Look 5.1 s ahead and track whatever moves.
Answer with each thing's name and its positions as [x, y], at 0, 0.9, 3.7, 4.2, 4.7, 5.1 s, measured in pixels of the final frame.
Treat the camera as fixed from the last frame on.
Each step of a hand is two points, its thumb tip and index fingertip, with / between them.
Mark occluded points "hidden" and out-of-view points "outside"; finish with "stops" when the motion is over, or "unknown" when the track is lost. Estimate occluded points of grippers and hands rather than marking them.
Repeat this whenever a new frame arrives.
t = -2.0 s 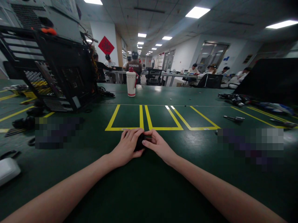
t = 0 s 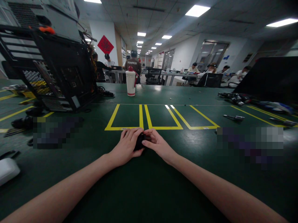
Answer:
black computer mouse: [140, 141] [141, 141] hidden hidden [87, 187] [143, 133]
right hand: [144, 142]/[144, 134] [141, 147]/[143, 134] [157, 145]/[155, 142] [159, 144]/[157, 142] [150, 144]/[148, 144] [148, 128]/[146, 129]

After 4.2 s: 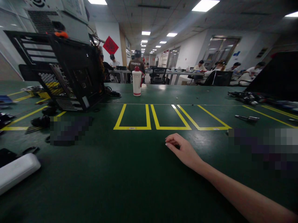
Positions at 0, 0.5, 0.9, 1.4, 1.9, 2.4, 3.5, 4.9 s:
black computer mouse: hidden [102, 184] [152, 133] [153, 132] [154, 136] stops
right hand: [169, 145]/[167, 142] [159, 144]/[157, 144] [157, 128]/[155, 129] [155, 130]/[154, 126] [157, 138]/[156, 131] [157, 139]/[155, 132] [157, 135]/[155, 132] [156, 138]/[156, 132]

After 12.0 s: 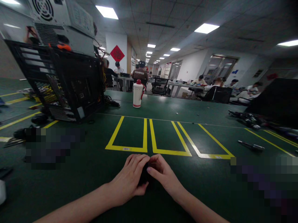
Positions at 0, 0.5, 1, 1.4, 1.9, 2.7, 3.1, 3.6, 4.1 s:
black computer mouse: [145, 174] [145, 174] [144, 174] [145, 174] [147, 181] [148, 217] [148, 217] [145, 190] [146, 191]
left hand: [144, 182]/[152, 158] [144, 182]/[152, 159] [145, 183]/[151, 160] [145, 184]/[152, 160] [147, 192]/[154, 166] outside/[156, 194] outside/[157, 193] [145, 202]/[152, 175] [145, 202]/[152, 174]
right hand: [148, 169]/[149, 162] [149, 169]/[149, 165] [149, 178]/[150, 167] [150, 175]/[150, 165] [151, 177]/[151, 169] [154, 215]/[155, 204] [153, 221]/[151, 203] [151, 192]/[150, 181] [152, 190]/[150, 180]

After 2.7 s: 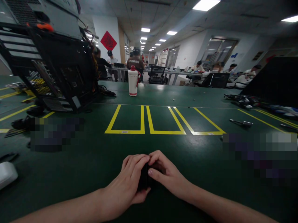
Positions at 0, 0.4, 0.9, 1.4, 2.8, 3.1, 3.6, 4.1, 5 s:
black computer mouse: [145, 177] [145, 176] [142, 159] [143, 159] stops
left hand: [144, 187]/[152, 159] [144, 185]/[152, 158] [143, 169]/[148, 147] [143, 169]/[148, 147] [143, 170]/[149, 147] [143, 169]/[149, 147] [142, 169]/[149, 147] [143, 170]/[149, 147] [144, 171]/[149, 148]
right hand: [150, 173]/[151, 167] [149, 177]/[148, 166] [148, 159]/[147, 151] [148, 158]/[147, 151] [148, 162]/[146, 151] [149, 164]/[148, 155] [149, 166]/[148, 155] [149, 166]/[148, 154] [148, 161]/[147, 152]

